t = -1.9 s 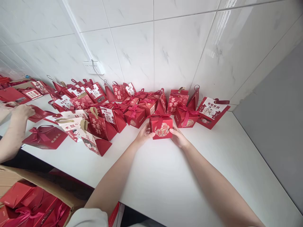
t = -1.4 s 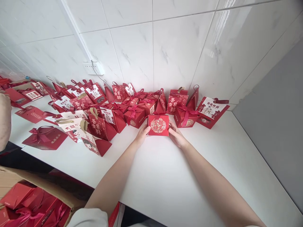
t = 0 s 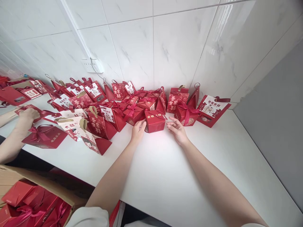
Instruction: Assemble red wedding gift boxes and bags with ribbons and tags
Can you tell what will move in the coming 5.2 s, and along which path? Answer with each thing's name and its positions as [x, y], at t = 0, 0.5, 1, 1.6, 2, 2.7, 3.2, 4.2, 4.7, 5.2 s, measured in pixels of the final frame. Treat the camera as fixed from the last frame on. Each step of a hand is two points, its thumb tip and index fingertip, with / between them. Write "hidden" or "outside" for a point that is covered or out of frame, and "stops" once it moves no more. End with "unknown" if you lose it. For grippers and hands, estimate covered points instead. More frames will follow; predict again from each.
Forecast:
red gift box with ribbon bow and cord handles: [155, 121] [157, 122] [156, 126] [162, 137] [161, 133] [159, 130] [159, 119] [155, 118] [154, 119] [161, 121]
left hand: [146, 123]/[147, 120] [150, 124]/[153, 123] [149, 130]/[144, 128] [152, 140]/[152, 133] [154, 131]/[152, 132] [151, 126]/[155, 125] [146, 121]/[156, 120] [141, 121]/[156, 125] [140, 121]/[159, 128] [145, 120]/[164, 128]
right hand: [168, 125]/[170, 118] [167, 125]/[169, 128] [180, 112]/[179, 119] [193, 108]/[192, 106] [193, 106]/[187, 104] [188, 111]/[186, 110] [169, 118]/[163, 117] [168, 119]/[167, 110] [169, 121]/[168, 112] [164, 127]/[167, 113]

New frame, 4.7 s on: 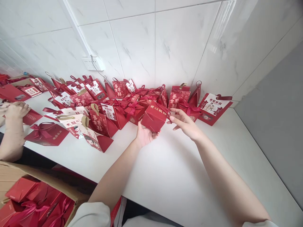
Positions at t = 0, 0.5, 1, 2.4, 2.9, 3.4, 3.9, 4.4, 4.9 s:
red gift box with ribbon bow and cord handles: [155, 117] [162, 119] [161, 117] [160, 132] [159, 132] [160, 120] [159, 117] [160, 131] [159, 132]
left hand: [141, 118]/[160, 126] [147, 118]/[165, 126] [151, 120]/[160, 120] [148, 123]/[148, 127] [135, 115]/[135, 119] [127, 113]/[127, 115] [126, 114]/[126, 115] [136, 120]/[135, 122] [156, 128]/[152, 124]
right hand: [170, 118]/[169, 110] [165, 125]/[169, 111] [170, 127]/[170, 110] [173, 130]/[170, 128] [176, 120]/[175, 118] [198, 105]/[196, 103] [196, 106]/[195, 106] [180, 122]/[181, 123] [169, 128]/[173, 132]

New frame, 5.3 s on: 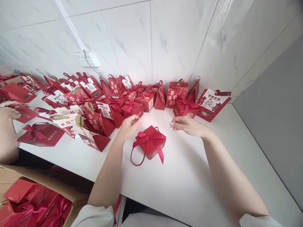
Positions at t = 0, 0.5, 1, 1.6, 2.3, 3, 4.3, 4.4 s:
red gift box with ribbon bow and cord handles: [151, 142] [151, 143] [152, 142] [153, 136] [157, 127] [155, 120] stops
left hand: [143, 120]/[142, 124] [145, 133]/[142, 135] [147, 131]/[141, 136] [147, 126]/[139, 131] [146, 125]/[146, 118] [149, 121]/[151, 117] [150, 124]/[151, 117] [150, 125]/[150, 116]
right hand: [170, 126]/[175, 131] [163, 137]/[168, 141] [164, 134]/[168, 138] [166, 130]/[171, 134] [168, 117]/[168, 118] [165, 125]/[160, 115] [165, 126]/[161, 116] [167, 123]/[162, 117]

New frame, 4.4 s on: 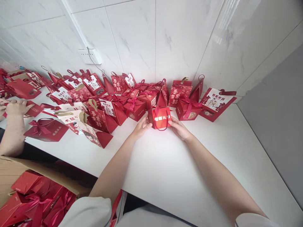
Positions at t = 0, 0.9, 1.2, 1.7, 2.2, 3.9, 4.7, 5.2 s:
red gift box with ribbon bow and cord handles: [160, 118] [159, 117] [166, 115] [154, 128] [152, 130] outside hidden hidden
left hand: [152, 123]/[152, 114] [146, 119]/[152, 115] [148, 121]/[153, 113] [143, 124]/[145, 119] [153, 132]/[148, 118] outside outside/[27, 214] [31, 187]/[30, 184]
right hand: [169, 122]/[164, 115] [170, 119]/[167, 121] [170, 120]/[167, 119] [171, 124]/[168, 123] [171, 122]/[166, 122] [173, 125]/[170, 125] [172, 125]/[169, 125] [169, 124]/[166, 124]

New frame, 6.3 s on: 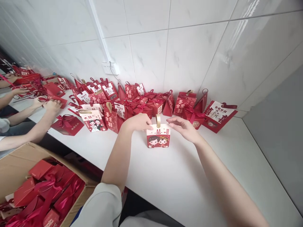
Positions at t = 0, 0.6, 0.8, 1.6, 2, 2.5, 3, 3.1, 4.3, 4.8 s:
cartoon couple gift box with gold handle: [158, 137] [164, 133] [164, 133] [166, 135] [167, 135] [166, 136] [168, 134] [169, 135] [171, 145] [171, 145]
bunch of red triangular gift boxes: hidden hidden hidden hidden [97, 134] [97, 134] [97, 134] [97, 134] hidden [94, 141]
left hand: [153, 130]/[146, 131] [164, 121]/[162, 124] [164, 121]/[163, 123] [165, 124]/[166, 125] [169, 125]/[170, 124] [170, 125]/[169, 126] [167, 124]/[168, 124] [166, 122]/[167, 123] unknown
right hand: [171, 125]/[168, 122] [173, 123]/[168, 120] [171, 123]/[168, 122] [173, 125]/[171, 125] [174, 124]/[172, 122] [174, 126]/[166, 117] [177, 123]/[169, 118] [177, 124]/[170, 121] [175, 135]/[175, 138] [175, 134]/[178, 138]

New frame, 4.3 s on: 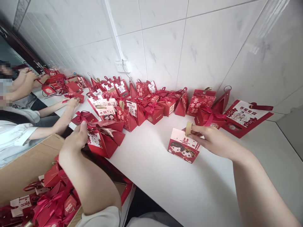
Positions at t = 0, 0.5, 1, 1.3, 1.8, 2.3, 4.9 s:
cartoon couple gift box with gold handle: [184, 146] [183, 146] [187, 147] [199, 155] [202, 158] [206, 162] [207, 162]
bunch of red triangular gift boxes: hidden [106, 136] [120, 142] [131, 149] [170, 127] [180, 120] [181, 120]
right hand: [190, 136]/[190, 140] [189, 136]/[193, 140] [193, 136]/[196, 141] [209, 142]/[210, 148] unknown

